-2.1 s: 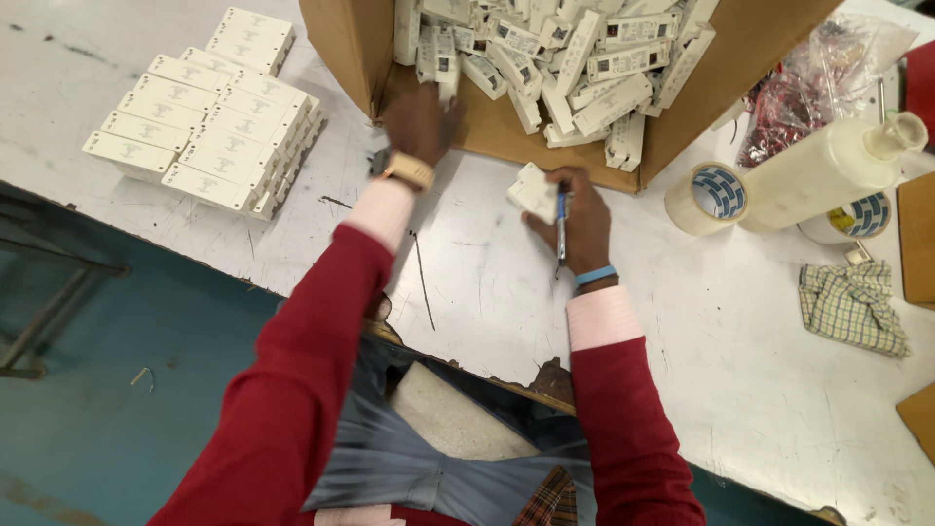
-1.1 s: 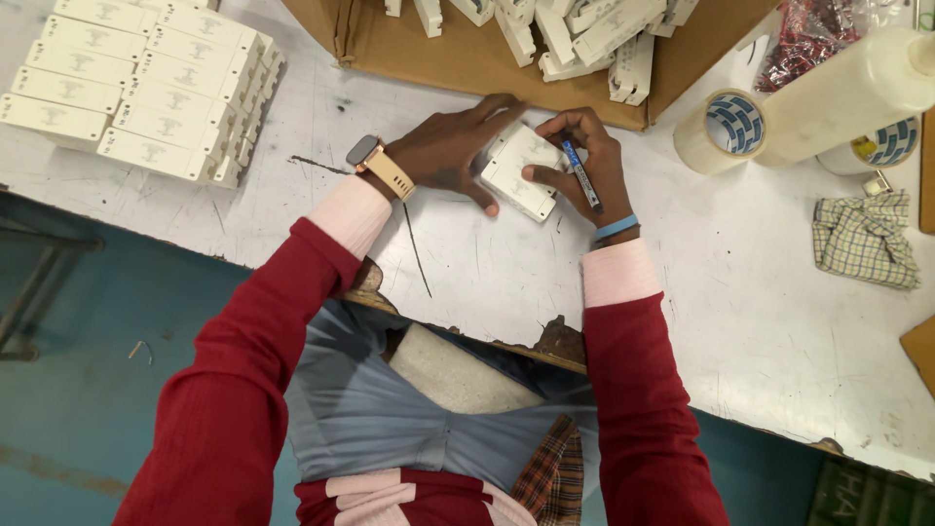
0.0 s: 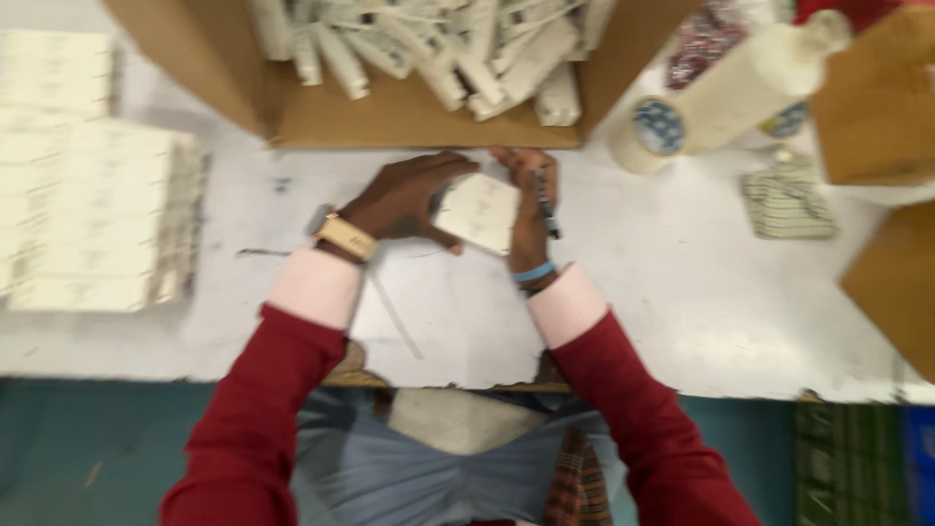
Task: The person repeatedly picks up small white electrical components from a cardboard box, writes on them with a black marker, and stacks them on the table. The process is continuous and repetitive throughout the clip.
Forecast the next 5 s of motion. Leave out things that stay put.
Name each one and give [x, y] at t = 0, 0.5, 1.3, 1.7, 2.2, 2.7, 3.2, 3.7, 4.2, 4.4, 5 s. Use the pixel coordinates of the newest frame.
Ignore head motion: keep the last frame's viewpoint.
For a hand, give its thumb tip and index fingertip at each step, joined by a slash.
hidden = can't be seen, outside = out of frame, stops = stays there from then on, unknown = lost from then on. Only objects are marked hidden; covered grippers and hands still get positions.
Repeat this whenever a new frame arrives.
black marker pen: [546, 205] [570, 204] [504, 220] [506, 224] [503, 227] [508, 225] [505, 223] [506, 221] [508, 221] [504, 220] [506, 212]
bunch of white electrical components: [481, 203] [481, 216] [464, 210] [462, 210] [459, 212] [464, 210] [460, 208] [459, 207] [459, 207] [459, 207] [459, 220]
white electrical component: [472, 228] [475, 241] [460, 245] [459, 246] [456, 248] [460, 247] [458, 244] [458, 245] [458, 244] [457, 244] [462, 254]
left hand: [458, 254]/[475, 163] [450, 266]/[473, 173] [435, 270]/[470, 184] [434, 272]/[469, 186] [435, 274]/[470, 187] [436, 271]/[470, 184] [436, 272]/[470, 183] [436, 271]/[471, 184] [435, 272]/[470, 184] [436, 270]/[471, 185] [434, 274]/[466, 165]
right hand: [534, 164]/[519, 154] [528, 168]/[497, 190] [459, 225]/[458, 222] [463, 226]/[464, 234] [461, 226]/[464, 235] [465, 225]/[469, 235] [460, 223]/[468, 233] [464, 221]/[469, 230] [465, 216]/[470, 227] [464, 217]/[468, 228] [468, 208]/[472, 219]

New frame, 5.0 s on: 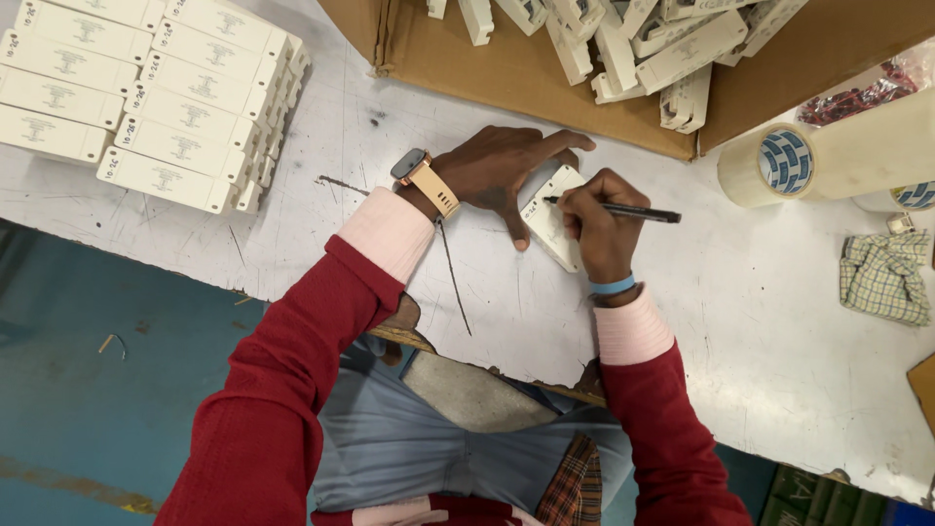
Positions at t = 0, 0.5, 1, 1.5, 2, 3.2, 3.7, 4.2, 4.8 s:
black marker pen: [618, 209] [618, 206] [620, 205] [624, 205] [624, 204] [642, 191] stops
bunch of white electrical components: [560, 202] [559, 202] [560, 203] [562, 203] [560, 205] [571, 211] stops
left hand: [513, 250]/[587, 144] [514, 249]/[586, 154] [514, 249]/[585, 158] [514, 250]/[582, 159] [515, 249]/[579, 162] [518, 255]/[585, 155] stops
right hand: [575, 192]/[577, 206] [571, 191]/[578, 207] [575, 190]/[580, 205] [578, 189]/[583, 205] [580, 187]/[585, 204] [596, 176]/[601, 193] [599, 175]/[603, 192] [602, 171]/[608, 189] [604, 169]/[607, 188]

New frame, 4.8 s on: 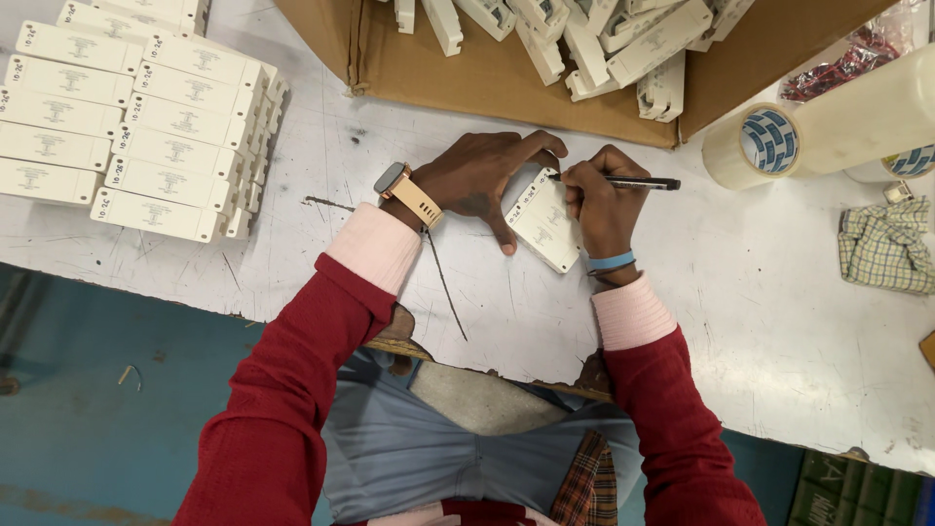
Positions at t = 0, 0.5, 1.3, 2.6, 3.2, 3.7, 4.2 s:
black marker pen: [619, 181] [619, 181] [613, 182] [684, 142] [662, 140] [654, 149] [656, 148]
bunch of white electrical components: [551, 210] [549, 210] [548, 208] [182, 125] outside outside outside
white electrical component: [539, 241] [539, 241] [538, 240] [220, 169] [1, 145] outside outside
left hand: [503, 254]/[557, 152] [501, 254]/[555, 151] [501, 253]/[553, 150] [244, 213]/[111, 81] [25, 179]/outside [84, 138]/[62, 75] outside
right hand: [576, 166]/[580, 184] [576, 164]/[579, 182] [569, 170]/[571, 185] [643, 111]/[649, 118] [619, 107]/[628, 118] [614, 118]/[623, 128] [617, 117]/[625, 126]

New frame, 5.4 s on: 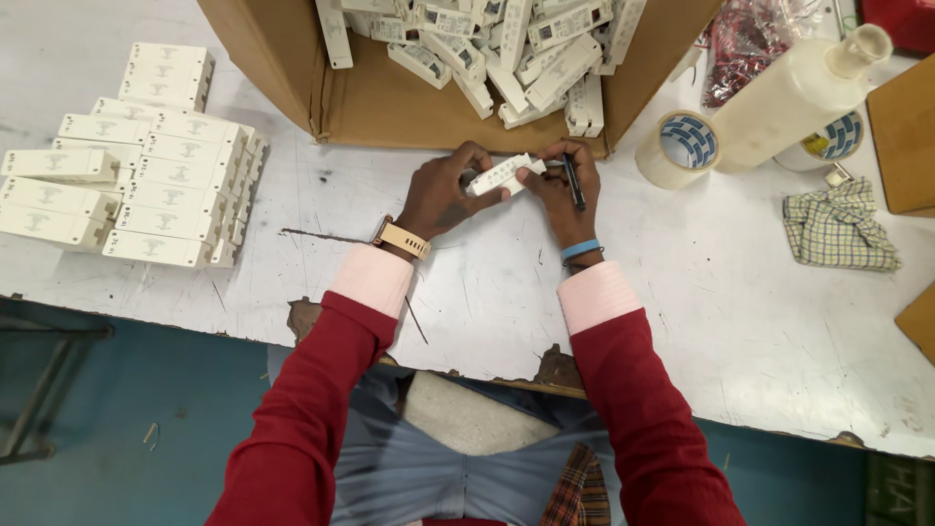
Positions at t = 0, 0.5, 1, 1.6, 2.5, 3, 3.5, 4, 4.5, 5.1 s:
black marker pen: [573, 181] [576, 179] [563, 197] [578, 56] [605, 191] [623, 197] [603, 188] [638, 174] [666, 194] [623, 217]
bunch of white electrical components: [504, 175] [516, 202] [521, 212] [520, 219] [519, 220] [527, 234] [529, 235] [531, 249] [537, 243] [541, 247]
white electrical component: hidden hidden hidden hidden [557, 182] [581, 197] [557, 219] [560, 232] [562, 221] [563, 221]
white electrical component: hidden hidden hidden hidden hidden hidden hidden [586, 161] [598, 195] [599, 195]
left hand: [508, 199]/[484, 169] [505, 200]/[473, 213] [509, 229]/[499, 193] [508, 257]/[526, 192] [501, 253]/[524, 196] [506, 264]/[535, 208] [515, 274]/[554, 193] [508, 293]/[553, 208] [508, 292]/[552, 197] [513, 290]/[550, 194]
right hand: [523, 172]/[550, 152] [528, 176]/[555, 158] [524, 192]/[535, 185] [587, 65]/[561, 14] [560, 194]/[586, 176] [600, 181]/[608, 166] [569, 158]/[585, 157] [576, 178]/[611, 158] [611, 205]/[638, 185] [593, 218]/[618, 198]

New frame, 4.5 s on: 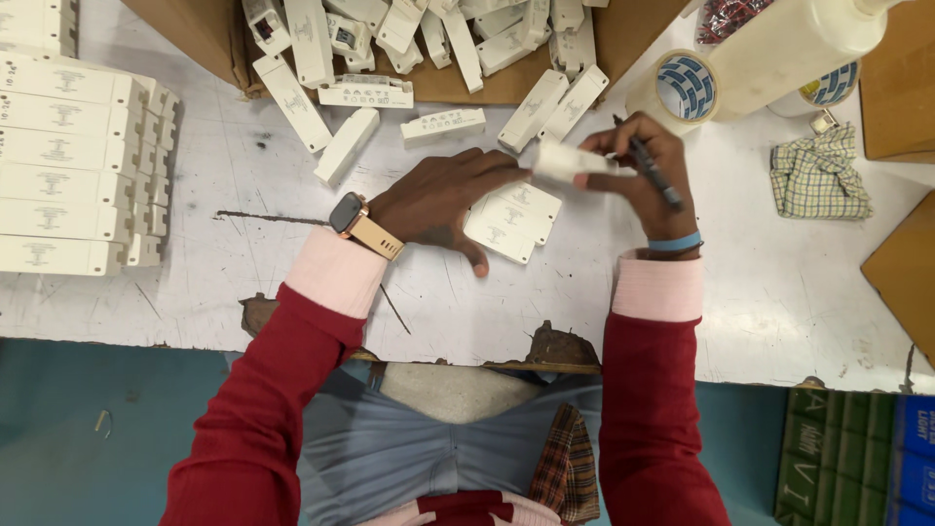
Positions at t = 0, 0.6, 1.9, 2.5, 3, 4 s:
black marker pen: [649, 165] [597, 185] [596, 194] [566, 205] [589, 209] [539, 221]
bunch of white electrical components: [507, 225] [511, 227] [513, 203] [501, 224] [510, 219] [485, 216]
white electrical component: [535, 199] [534, 198] [530, 178] [516, 191] [524, 190] [497, 181]
white electrical component: [573, 165] [572, 160] [544, 161] [529, 171] [537, 171] [513, 168]
left hand: [477, 281]/[522, 170] [482, 277]/[519, 165] [490, 260]/[512, 132] [475, 278]/[515, 135] [478, 276]/[514, 136] [467, 268]/[514, 147]
right hand: [587, 176]/[619, 154] [565, 187]/[593, 164] [592, 160]/[587, 150] [528, 188]/[561, 167] [571, 159]/[578, 161] [490, 228]/[488, 216]

